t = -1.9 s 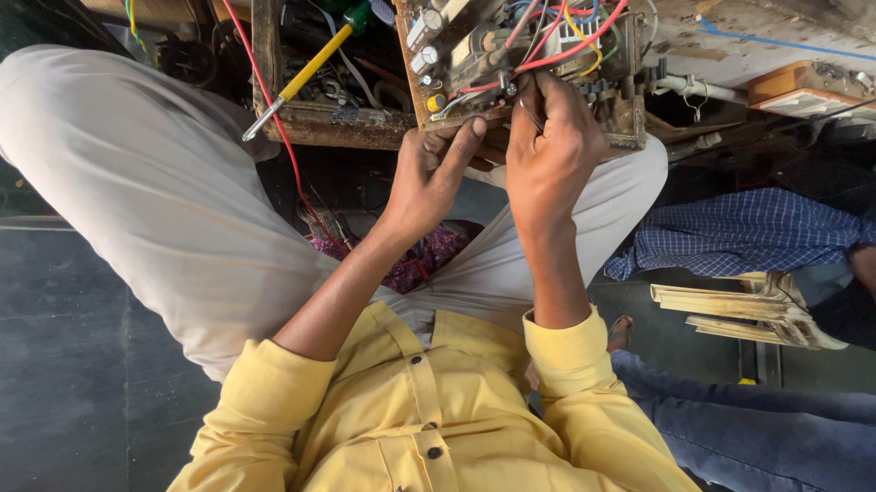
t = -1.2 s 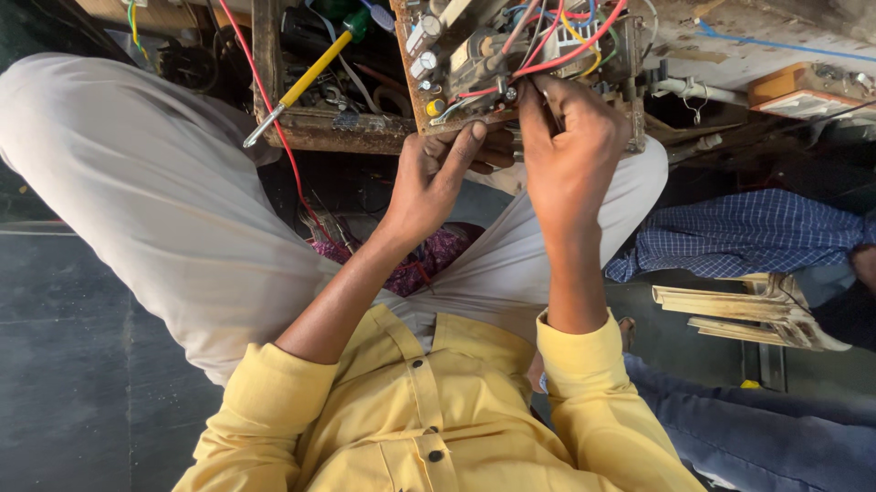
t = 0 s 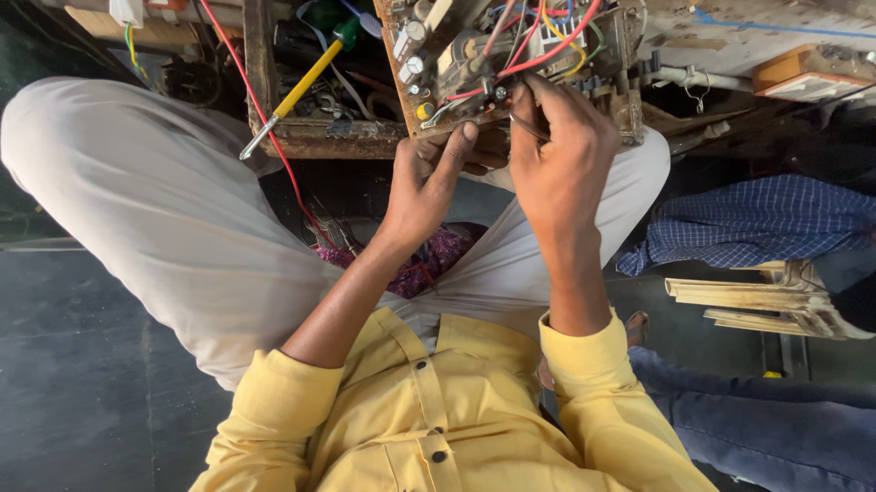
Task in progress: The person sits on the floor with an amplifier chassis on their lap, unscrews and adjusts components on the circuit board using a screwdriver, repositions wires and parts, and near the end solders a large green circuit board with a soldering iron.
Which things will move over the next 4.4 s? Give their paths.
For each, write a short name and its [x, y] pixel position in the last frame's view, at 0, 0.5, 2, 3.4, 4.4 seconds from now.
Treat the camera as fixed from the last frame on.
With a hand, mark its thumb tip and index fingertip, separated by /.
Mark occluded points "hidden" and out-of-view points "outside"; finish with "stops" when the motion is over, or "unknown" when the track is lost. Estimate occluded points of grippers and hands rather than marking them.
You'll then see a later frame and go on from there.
green and yellow screwdriver: [309, 78] [309, 78] [513, 287] [582, 227] [574, 228]
metal tweezers: [526, 126] [648, 142] [590, 111] stops
left hand: [471, 128]/[496, 126] [468, 130]/[494, 130] [461, 289]/[478, 267] [542, 114]/[527, 117] [524, 107]/[515, 96]
right hand: [520, 89]/[526, 77] [623, 119]/[625, 130] [555, 332]/[592, 251] [615, 278]/[664, 287] [603, 266]/[663, 272]

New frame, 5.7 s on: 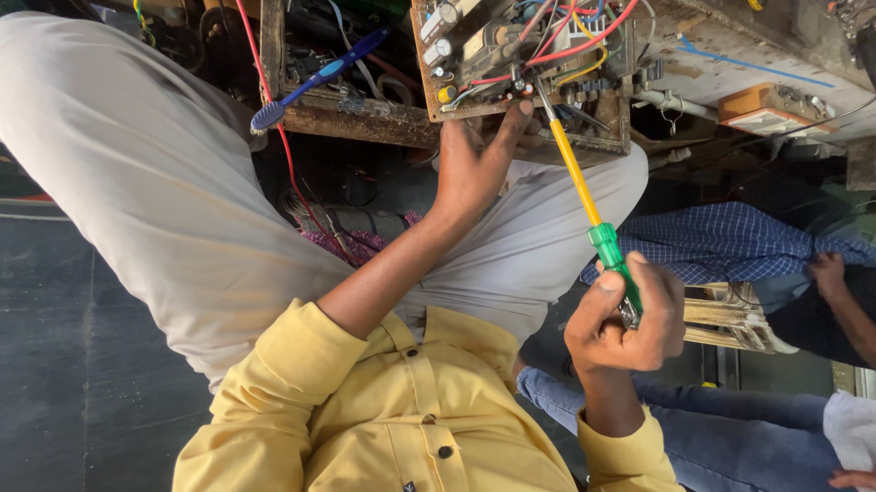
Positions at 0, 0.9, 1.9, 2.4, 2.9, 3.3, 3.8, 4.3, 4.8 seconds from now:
circuit board with wires: [517, 44] [510, 49] [510, 55] [506, 59] [509, 61] [509, 65] [508, 63] [507, 56] [507, 56]
green and yellow screwdriver: [591, 208] [586, 207] [573, 202] [565, 199] [564, 200] [560, 209] [562, 205] [575, 201] [572, 205]
left hand: [525, 106]/[526, 102] [520, 106]/[520, 99] [516, 107]/[516, 95] [514, 108]/[510, 89] [527, 108]/[525, 108] [527, 110]/[525, 109] [529, 107]/[528, 110] [512, 153]/[512, 126] [520, 154]/[555, 114]
right hand: [619, 271]/[641, 256] [615, 264]/[621, 244] [610, 251]/[587, 265] [613, 253]/[590, 259] [609, 254]/[586, 262] [578, 270]/[573, 261] [577, 261]/[588, 245] [598, 251]/[602, 241] [573, 278]/[603, 238]

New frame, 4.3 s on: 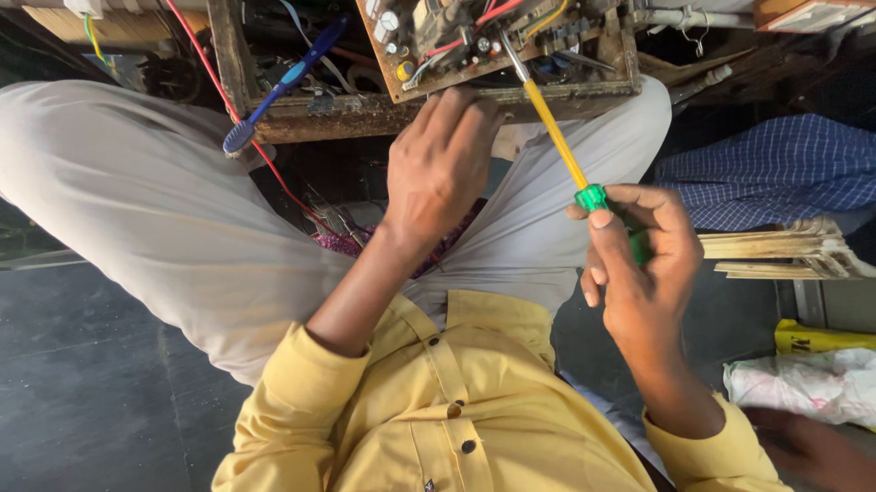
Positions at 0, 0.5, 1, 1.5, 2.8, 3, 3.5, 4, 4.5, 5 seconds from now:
circuit board with wires: [476, 25] [476, 25] [476, 25] [459, 12] [474, 26] [472, 27] [472, 31] [473, 24] [476, 8] outside
green and yellow screwdriver: [569, 161] [562, 168] [557, 156] [545, 154] [534, 158] [535, 160] [536, 158] [531, 156] [527, 165] [535, 154]
left hand: [495, 121]/[488, 93] [506, 120]/[532, 69] [479, 91]/[471, 71] [418, 56]/[444, 68] [438, 61]/[459, 67] [436, 60]/[457, 70] [438, 61]/[460, 66] [438, 62]/[458, 64] [441, 66]/[457, 62] [445, 71]/[455, 76]
right hand: [601, 212]/[606, 200] [574, 247]/[601, 198] [585, 224]/[594, 202] [576, 218]/[585, 190] [562, 238]/[594, 199] [572, 234]/[578, 190] [572, 239]/[585, 193] [545, 222]/[566, 198] [543, 225]/[568, 187] [570, 217]/[555, 189]

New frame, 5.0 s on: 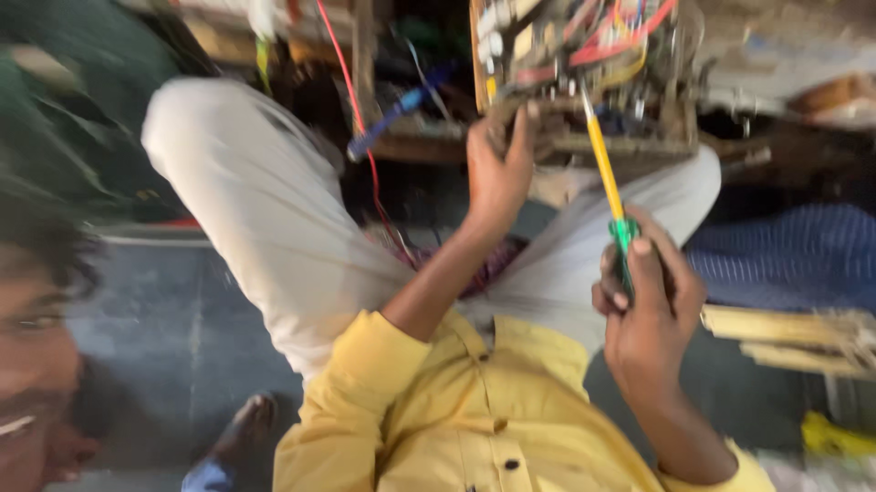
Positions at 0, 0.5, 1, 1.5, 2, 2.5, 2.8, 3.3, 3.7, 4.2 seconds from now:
circuit board with wires: [575, 41] outside [545, 1] [523, 21] [569, 34] [587, 34] [587, 34] [609, 44] [582, 48] [585, 35]
green and yellow screwdriver: [612, 191] [595, 204] [598, 158] [604, 175] [603, 195] [672, 171] [669, 167] [652, 170] [644, 164] [646, 157]
left hand: [530, 115]/[535, 121] [529, 107]/[545, 107] [540, 96]/[552, 102] [537, 98]/[551, 108] [525, 106]/[549, 114] [566, 133]/[575, 151] [560, 136]/[553, 138] [572, 73]/[629, 16] [544, 136]/[603, 2] [606, 65]/[589, 29]
right hand: [639, 249]/[625, 224] [590, 259]/[611, 211] [576, 204]/[587, 173] [596, 231]/[615, 198] [597, 243]/[613, 200] [681, 222]/[694, 177] [678, 223]/[691, 177] [654, 237]/[671, 183] [648, 235]/[664, 178] [647, 219]/[663, 170]

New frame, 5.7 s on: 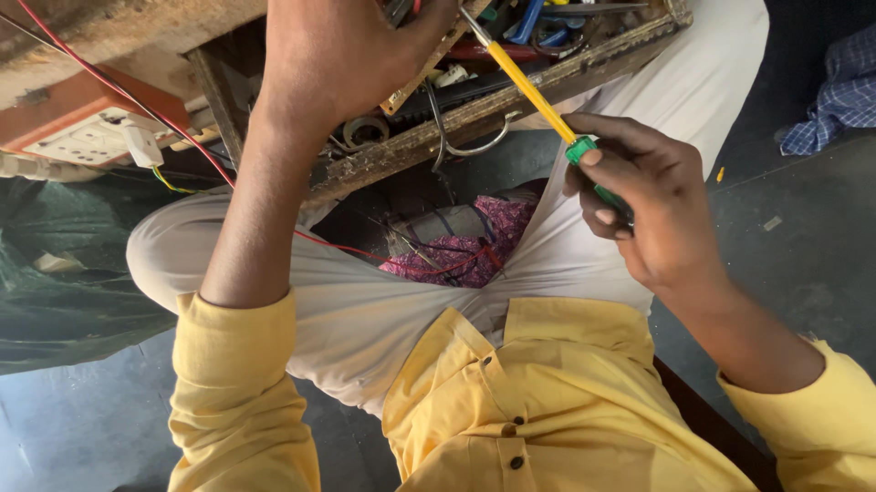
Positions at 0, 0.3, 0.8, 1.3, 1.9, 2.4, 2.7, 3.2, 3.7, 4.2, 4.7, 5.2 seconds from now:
green and yellow screwdriver: [547, 113] [542, 107] [533, 117] [528, 111] [518, 113] [516, 112] [519, 113] [523, 113] [523, 119] [513, 114] [509, 103] [516, 107]
right hand: [580, 168]/[569, 122] [568, 163]/[559, 126] [572, 157]/[559, 125] [556, 160]/[555, 139] [540, 165]/[542, 131] [538, 162]/[533, 134] [542, 164]/[535, 135] [543, 160]/[546, 134] [569, 156]/[552, 124] [527, 168]/[529, 127] [532, 166]/[525, 131] [538, 166]/[532, 127]

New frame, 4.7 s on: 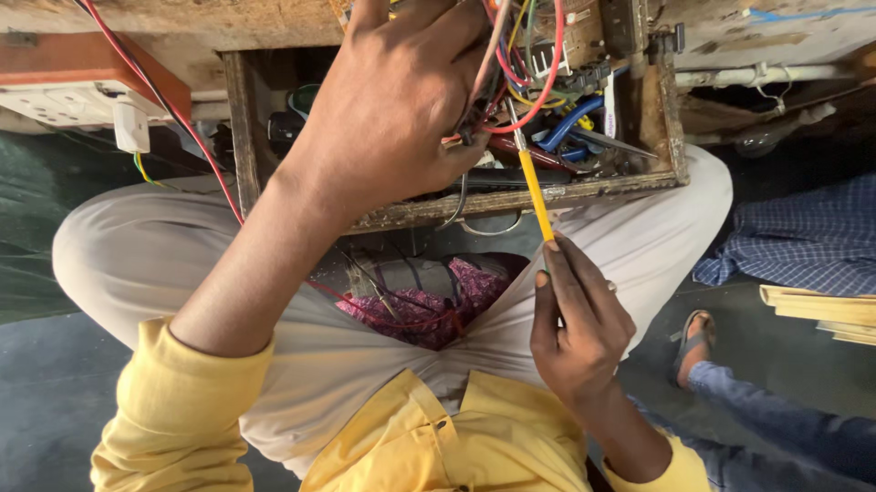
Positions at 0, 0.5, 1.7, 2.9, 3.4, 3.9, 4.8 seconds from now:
circuit board with wires: [500, 41] [503, 34] [504, 22] [500, 19] [535, 29] [533, 5] [537, 76]
green and yellow screwdriver: [539, 208] [548, 220] [577, 214] [611, 172] stops
left hand: [471, 142]/[468, 68] [465, 137]/[480, 48] [468, 129]/[477, 66] [370, 89]/[433, 13] [361, 157]/[390, 4] [322, 159]/outside [267, 43]/outside
right hand: [547, 271]/[554, 241] [557, 276]/[566, 243] [584, 268]/[592, 238] [659, 74]/[665, 15] [769, 33]/[766, 6] [816, 12]/outside outside

